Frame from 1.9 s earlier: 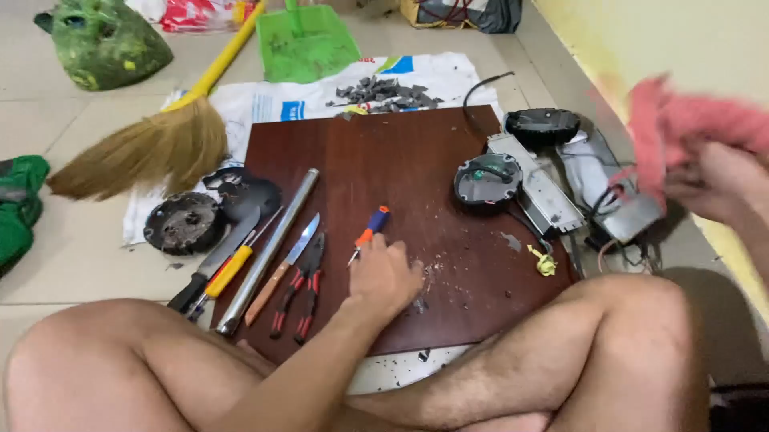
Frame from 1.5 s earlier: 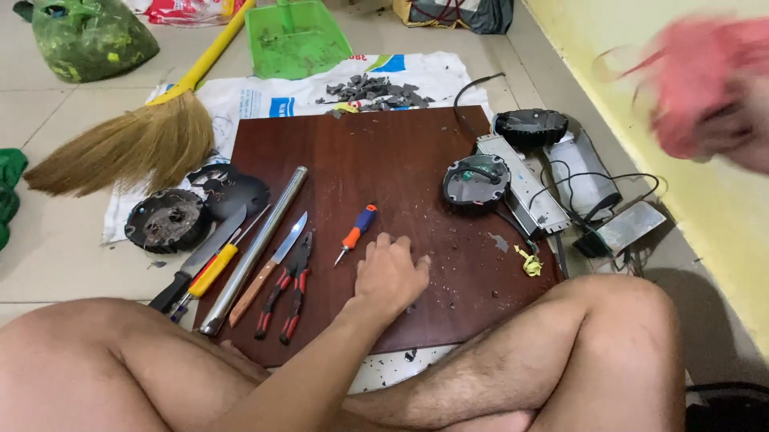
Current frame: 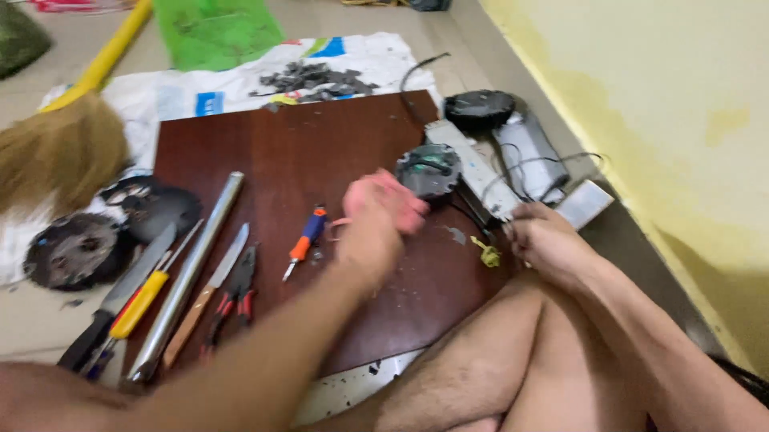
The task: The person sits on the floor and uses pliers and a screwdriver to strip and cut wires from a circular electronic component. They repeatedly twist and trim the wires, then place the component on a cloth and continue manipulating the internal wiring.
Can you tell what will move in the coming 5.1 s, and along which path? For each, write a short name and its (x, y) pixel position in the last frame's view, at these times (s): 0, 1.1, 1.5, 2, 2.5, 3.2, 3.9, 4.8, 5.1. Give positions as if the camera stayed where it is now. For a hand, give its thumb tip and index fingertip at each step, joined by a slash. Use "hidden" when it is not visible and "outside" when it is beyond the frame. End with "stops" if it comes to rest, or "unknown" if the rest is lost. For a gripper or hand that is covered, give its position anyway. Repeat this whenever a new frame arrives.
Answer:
pink cloth: (384, 202) (455, 276) stops
small black coil core: hidden (381, 300) (366, 341) (374, 335) (374, 331) (379, 328) (372, 336) (370, 341) (375, 335)
left hand: (388, 214)/(395, 205) (390, 323)/(382, 297) (366, 361)/(361, 336) (361, 360)/(364, 348) (358, 354)/(364, 340) (359, 352)/(368, 334) (354, 358)/(361, 344) (348, 354)/(352, 345) (364, 351)/(369, 331)
right hand: (514, 235)/(505, 214) (394, 312)/(393, 288) (371, 346)/(371, 324) (381, 328)/(380, 328) (382, 326)/(380, 330) (394, 311)/(387, 326) (372, 343)/(380, 321) (367, 362)/(369, 330) (373, 355)/(379, 324)

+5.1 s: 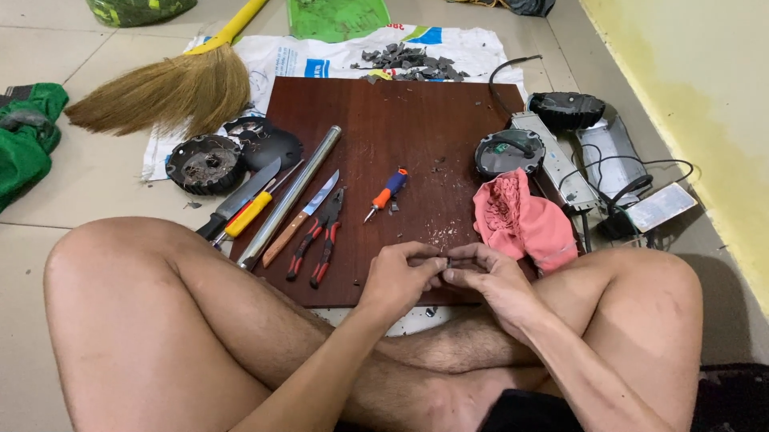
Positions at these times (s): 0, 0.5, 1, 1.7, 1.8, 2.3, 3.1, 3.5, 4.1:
left hand: (437, 267)/(439, 257) (433, 272)/(434, 258) (433, 275)/(435, 262) (433, 282)/(432, 269) (436, 281)/(433, 268) (424, 265)/(420, 253) (438, 271)/(443, 254) stops
right hand: (441, 276)/(447, 256) (442, 269)/(444, 256) (448, 265)/(445, 264) (450, 273)/(448, 281) (450, 271)/(449, 280) (460, 246)/(456, 254) (446, 262)/(440, 255) (451, 261)/(443, 257) (459, 250)/(447, 251)

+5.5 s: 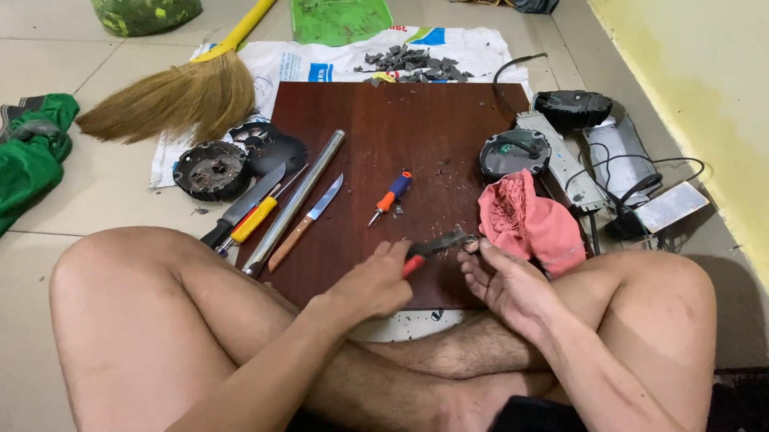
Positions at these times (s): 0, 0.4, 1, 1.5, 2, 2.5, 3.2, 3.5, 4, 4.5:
red and black pliers: (423, 253) (426, 257) (434, 258) (430, 262) (438, 231) (444, 240) (397, 243) (332, 237) (322, 253) (322, 253)
small black coil core: (470, 244) (472, 247) (475, 244) (461, 236) (453, 196) (464, 210) (462, 243) (454, 247) (452, 254) (478, 244)
left hand: (394, 289)/(403, 247) (403, 295)/(414, 243) (415, 295)/(419, 251) (421, 286)/(412, 266) (436, 262)/(429, 254) (435, 274)/(433, 266) (389, 269)/(383, 252) (340, 244)/(321, 237) (451, 263)/(445, 249) (435, 236)/(432, 241)
right hand: (485, 239)/(480, 248) (485, 245)/(481, 252) (486, 249)/(487, 248) (471, 261)/(468, 252) (415, 320)/(396, 292) (412, 324)/(402, 286) (469, 244)/(468, 235) (457, 258)/(458, 242) (449, 267)/(454, 246) (482, 243)/(483, 237)

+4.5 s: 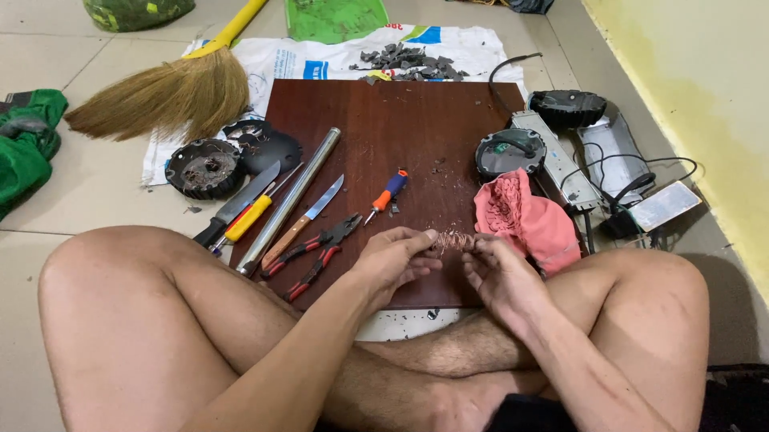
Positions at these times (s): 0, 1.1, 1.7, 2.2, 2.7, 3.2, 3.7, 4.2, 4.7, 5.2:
small black coil core: (475, 244) (439, 255) (441, 253) (456, 255) (450, 255) (451, 256) (446, 265) (461, 263) (454, 246) (495, 241)
copper wire: (453, 241) (443, 281) (447, 285) (456, 278) (454, 283) (450, 282) (450, 289) (454, 273) (442, 253) (361, 220)
left hand: (432, 236)/(429, 241) (430, 268)/(429, 254) (435, 262)/(442, 246) (420, 244)/(417, 243) (445, 263)/(448, 248) (396, 236)/(402, 247) (235, 177)/(242, 174) (452, 276)/(429, 240) (431, 249)/(427, 247) (247, 197)/(262, 212)
right hand: (478, 242)/(479, 237) (436, 264)/(436, 256) (441, 256)/(436, 257) (454, 253)/(451, 250) (447, 255)/(448, 256) (447, 252)/(445, 256) (452, 265)/(444, 264) (463, 260)/(450, 246) (458, 238)/(457, 250) (503, 219)/(499, 236)

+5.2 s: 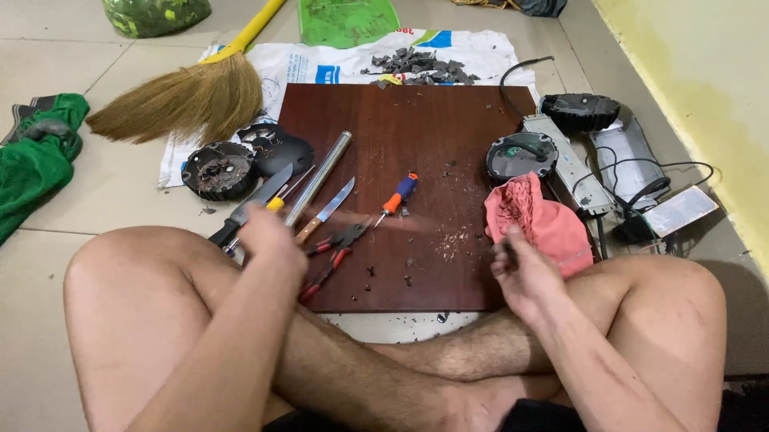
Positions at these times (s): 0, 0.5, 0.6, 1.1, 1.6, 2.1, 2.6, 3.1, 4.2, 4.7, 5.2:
small black coil core: (506, 244) (484, 249) (481, 248) (467, 250) (462, 250) (456, 244) (454, 257) hidden hidden hidden hidden
copper wire: (373, 222) (381, 213) (381, 212) (411, 351) (411, 351) (411, 351) (411, 351) (411, 351) (313, 198) (430, 281) (476, 263)
left hand: (262, 198)/(276, 213) (346, 191)/(346, 201) (344, 189)/(344, 201) (444, 249)/(440, 238) (451, 265)/(457, 250) (459, 258)/(454, 237) (453, 275)/(458, 249) (452, 251)/(445, 237) (234, 155)/(247, 170) (402, 225)/(418, 247) (463, 256)/(459, 251)
right hand: (514, 221)/(511, 238) (507, 237)/(483, 235) (504, 240)/(482, 235) (481, 247)/(478, 248) (467, 247)/(461, 256) (472, 250)/(467, 256) (461, 263)/(459, 266) (475, 249)/(475, 258) (453, 254)/(445, 264) (450, 271)/(432, 290) (484, 234)/(451, 257)

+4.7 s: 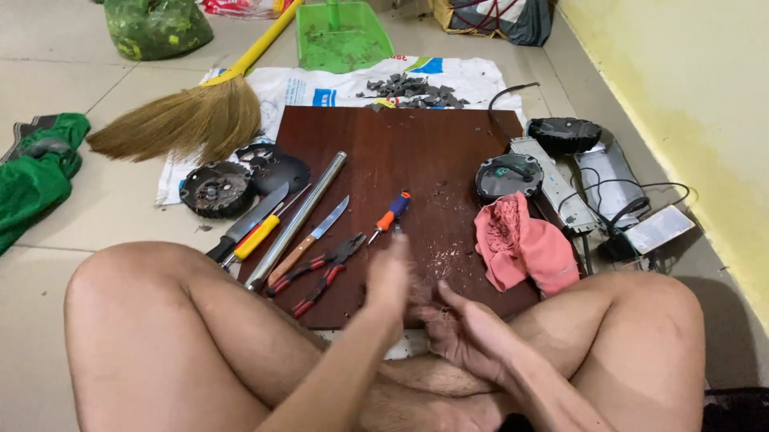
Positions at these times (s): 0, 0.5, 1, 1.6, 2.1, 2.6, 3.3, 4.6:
red and black pliers: (322, 269) (322, 269) (322, 269) (322, 269) (322, 269) (322, 269) (322, 269) (330, 252)
copper wire: (421, 294) (465, 276) (451, 259) (433, 269) (348, 263) (307, 258) (177, 153) (224, 158)
left hand: (395, 240)/(410, 262) (453, 270)/(450, 265) (431, 235)/(471, 254) (378, 234)/(428, 245) (349, 219)/(351, 238) (272, 230)/(288, 238) (127, 183)/(184, 188) (324, 266)/(306, 258)
right hand: (440, 285)/(424, 303) (473, 249)/(443, 272) (468, 204)/(440, 216) (526, 208)/(465, 222) (462, 245)/(447, 264) (453, 253)/(442, 269) (456, 261)/(439, 275) (414, 319)/(418, 292)

